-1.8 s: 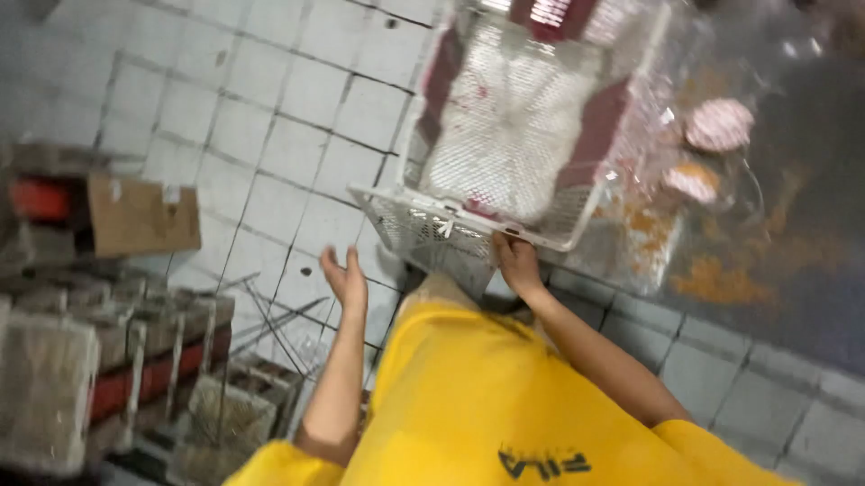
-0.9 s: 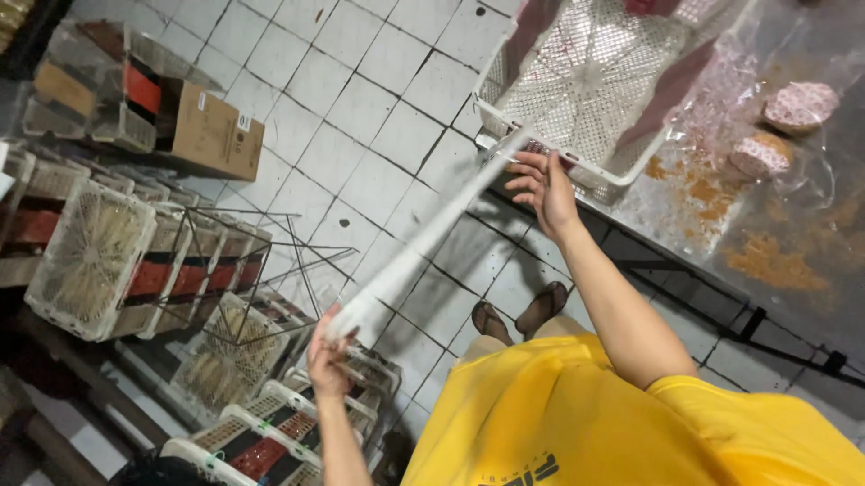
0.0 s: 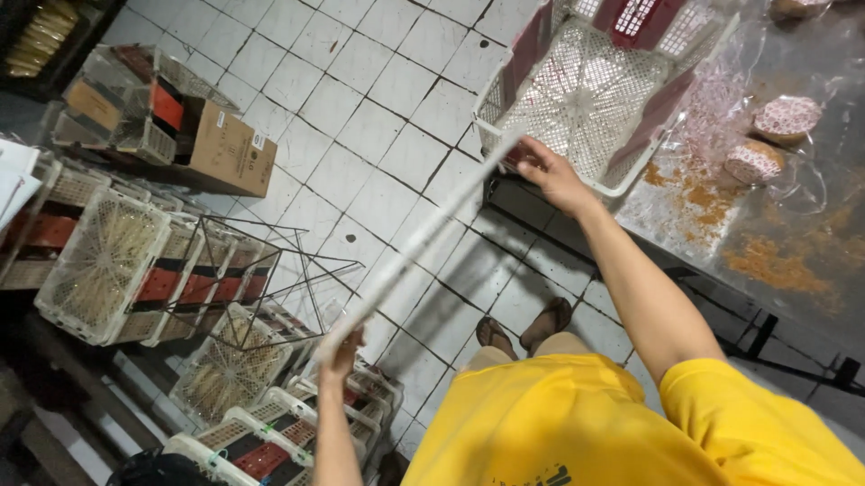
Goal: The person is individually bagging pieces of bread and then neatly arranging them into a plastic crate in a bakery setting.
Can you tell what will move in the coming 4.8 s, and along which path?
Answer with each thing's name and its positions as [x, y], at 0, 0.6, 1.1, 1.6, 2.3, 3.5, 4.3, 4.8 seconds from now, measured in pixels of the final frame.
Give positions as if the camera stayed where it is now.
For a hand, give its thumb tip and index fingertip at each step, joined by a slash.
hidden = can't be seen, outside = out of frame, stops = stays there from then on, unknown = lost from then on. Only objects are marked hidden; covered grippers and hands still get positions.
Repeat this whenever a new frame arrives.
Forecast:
white mesh crate lid: [419, 247] [425, 241] [496, 213] [496, 213] hidden hidden hidden hidden
bagged bun in patterned liner: [754, 162] [754, 162] [754, 162] [769, 159] [821, 174] [841, 128] outside outside
left hand: [362, 322]/[366, 332] [364, 326]/[368, 323] [453, 316]/[438, 307] [635, 221]/[627, 171] outside/[830, 131] outside/[864, 92] outside outside
right hand: [520, 168]/[521, 135] [549, 168]/[553, 152] [594, 220]/[605, 195] [731, 170]/[759, 139] outside/[850, 169] outside outside outside

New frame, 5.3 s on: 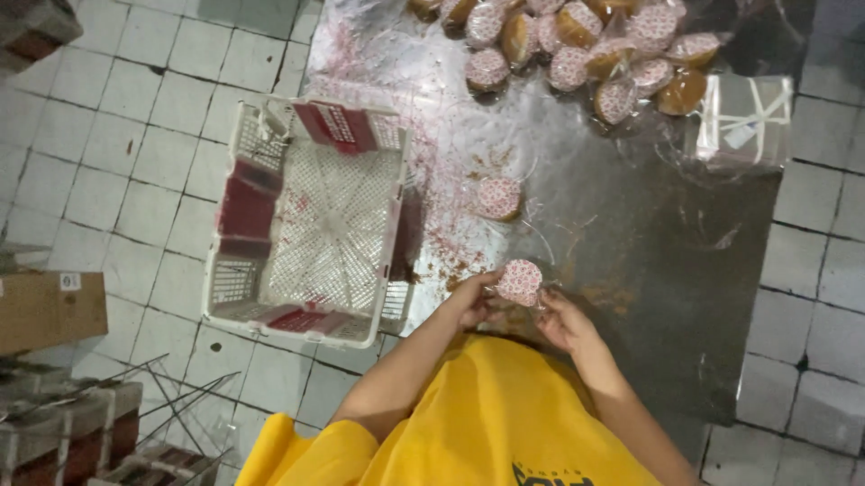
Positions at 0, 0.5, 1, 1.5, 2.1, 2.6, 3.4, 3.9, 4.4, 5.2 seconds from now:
bagged bun in patterned liner: [519, 283] [307, 178] [296, 152] stops
bagged bun in patterned liner: [499, 198] [487, 191] [393, 170] [368, 218] [553, 294] [507, 284] [441, 288] [429, 297] [430, 251] [346, 156]
left hand: [501, 273]/[505, 283] [323, 187]/[299, 152] [325, 163]/[304, 130] [352, 240]/[350, 163] [561, 325]/[544, 202] [494, 294]/[490, 243] [437, 224]/[440, 217] [401, 236]/[403, 234] [391, 249]/[386, 244] [302, 181]/[303, 147]
right hand: [535, 289]/[542, 288] [483, 206]/[485, 176] [406, 158]/[401, 152] [390, 217]/[411, 196] [555, 207]/[554, 204] [631, 242]/[630, 233] [458, 291]/[469, 249] [488, 247]/[500, 257] [452, 252]/[475, 253] [328, 174]/[336, 145]

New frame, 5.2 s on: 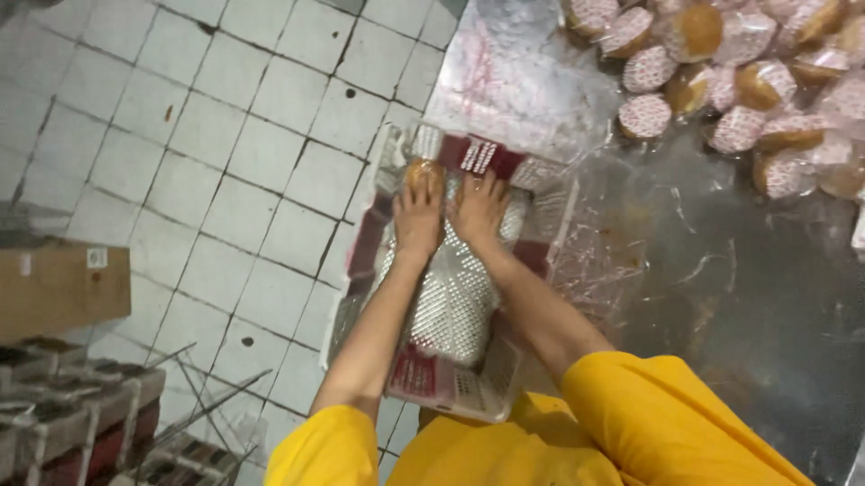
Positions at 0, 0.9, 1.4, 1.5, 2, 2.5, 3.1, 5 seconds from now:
bagged bun in patterned liner: hidden hidden hidden hidden [642, 261] [656, 379] [688, 389] [697, 435]
bagged bun in patterned liner: [696, 30] [696, 30] [694, 95] [676, 139] [668, 222] stops
bagged bun in patterned liner: [645, 116] [645, 116] [640, 152] [626, 188] [634, 278] [617, 281] stops
bagged bun in patterned liner: [691, 89] [691, 89] [682, 130] [675, 170] [678, 251] stops
bunch of bagged buns: [770, 88] [770, 88] [738, 109] [732, 138] [752, 213] [723, 214] [735, 222] [735, 222]
left hand: [433, 219]/[439, 180] [712, 32]/[698, 2] [722, 78]/[719, 41] [707, 125]/[700, 91] [656, 275]/[651, 234] [681, 398]/[669, 347] [703, 445]/[688, 360] [730, 443]/[700, 380]
right hand: [454, 209]/[469, 179] outside [802, 44]/[795, 19] [798, 87]/[785, 62] [752, 243]/[796, 205] [781, 201]/[837, 172] [704, 416]/[721, 382] [761, 415]/[760, 403]

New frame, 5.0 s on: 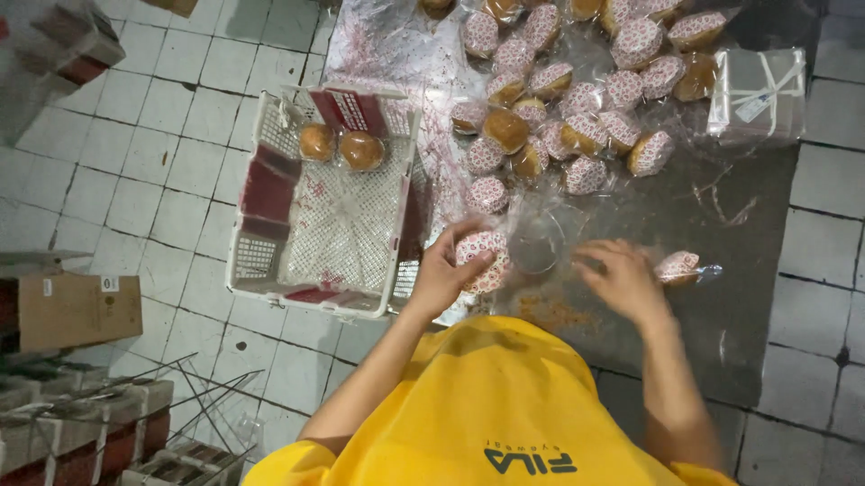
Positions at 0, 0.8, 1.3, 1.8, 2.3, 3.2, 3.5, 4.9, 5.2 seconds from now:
bagged bun in patterned liner: [481, 261] [509, 290] [455, 234] [402, 150] [388, 151] stops
bagged bun in patterned liner: [506, 130] [506, 130] [506, 130] [506, 130] [500, 128] [518, 244] [507, 259] [524, 294] [510, 264]
left hand: [492, 252]/[479, 216] [475, 222]/[476, 220] [425, 242]/[416, 226] [350, 151]/[367, 139] [383, 200]/[384, 161] [510, 253]/[504, 207] [509, 273]/[514, 208] [512, 302]/[537, 216] [511, 266]/[519, 227]
right hand: [589, 267]/[593, 260] [549, 223]/[560, 225] [466, 219]/[460, 211] [374, 152]/[392, 141] [480, 145]/[504, 96] [512, 275]/[528, 225] [519, 276]/[516, 234] [698, 216]/[691, 211] [625, 267]/[656, 256]

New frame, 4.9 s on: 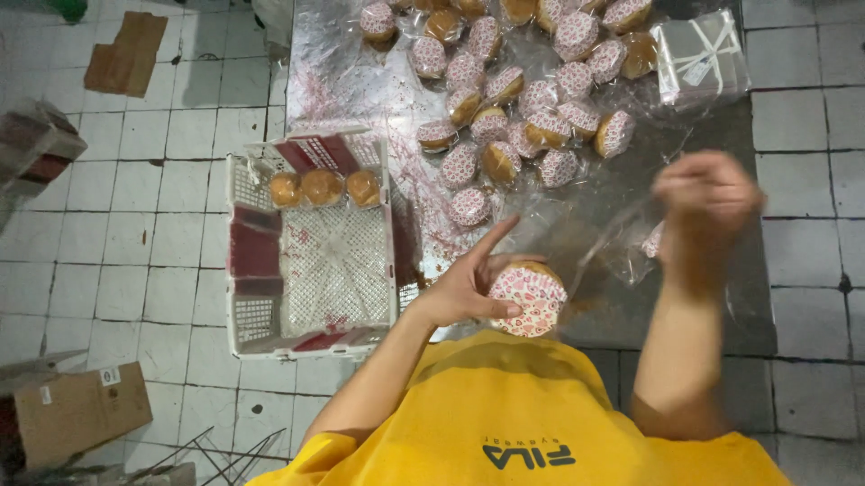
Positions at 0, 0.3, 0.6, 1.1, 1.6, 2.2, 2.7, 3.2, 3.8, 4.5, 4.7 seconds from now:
bagged bun in patterned liner: [526, 298] [506, 271] [526, 221] [498, 292] [464, 247] [291, 224] stops
bagged bun in patterned liner: [469, 208] [469, 208] [469, 208] [469, 208] [469, 208] [472, 204] [421, 212] [422, 225] [505, 262] [455, 258] [468, 233]
left hand: [516, 309]/[519, 219] [507, 273]/[505, 233] [543, 258]/[491, 199] [460, 218]/[467, 220] [429, 251]/[434, 243] [307, 249]/[299, 216] [377, 241]/[375, 203] [401, 240]/[391, 192] [509, 258]/[474, 187] [460, 246]/[443, 207] [475, 241]/[437, 193]
right hand: [672, 186]/[663, 183] [616, 248]/[642, 230] [524, 261]/[538, 215] [534, 254]/[537, 223] [485, 262]/[497, 259] [458, 212]/[463, 190] [419, 207]/[430, 197] [432, 245]/[450, 201] [482, 184]/[483, 182] [567, 220]/[580, 222] [475, 289]/[488, 225]

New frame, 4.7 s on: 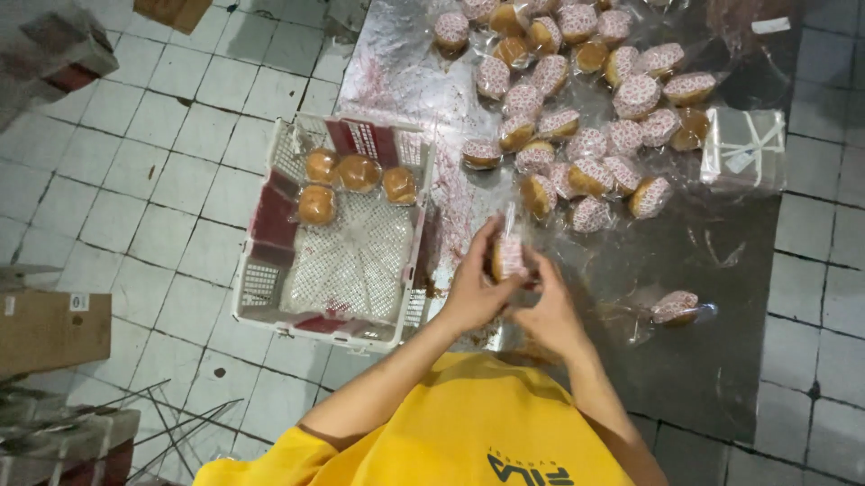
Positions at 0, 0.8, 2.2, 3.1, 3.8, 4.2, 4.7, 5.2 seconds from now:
bagged bun in patterned liner: [508, 257] [495, 307] [360, 223] [357, 208] stops
bagged bun in patterned liner: [497, 186] [497, 186] [497, 186] [481, 280] [497, 269] [407, 264] [390, 212] [404, 210]
bagged bun in patterned liner: [538, 196] [538, 196] [538, 196] [538, 196] [538, 196] [536, 189] [534, 276] [520, 249]
left hand: [520, 267]/[493, 211] [457, 239]/[461, 243] [351, 244]/[342, 231] [431, 256]/[433, 238] [474, 256]/[493, 252] [395, 260]/[395, 250] [416, 217]/[398, 196] [525, 264]/[512, 231]
right hand: [502, 312]/[526, 253] [560, 250]/[561, 259] [343, 222]/[353, 214] [467, 296]/[489, 259] [521, 270]/[516, 268] [515, 210]/[528, 179] [537, 270]/[550, 267] [528, 278]/[574, 226]

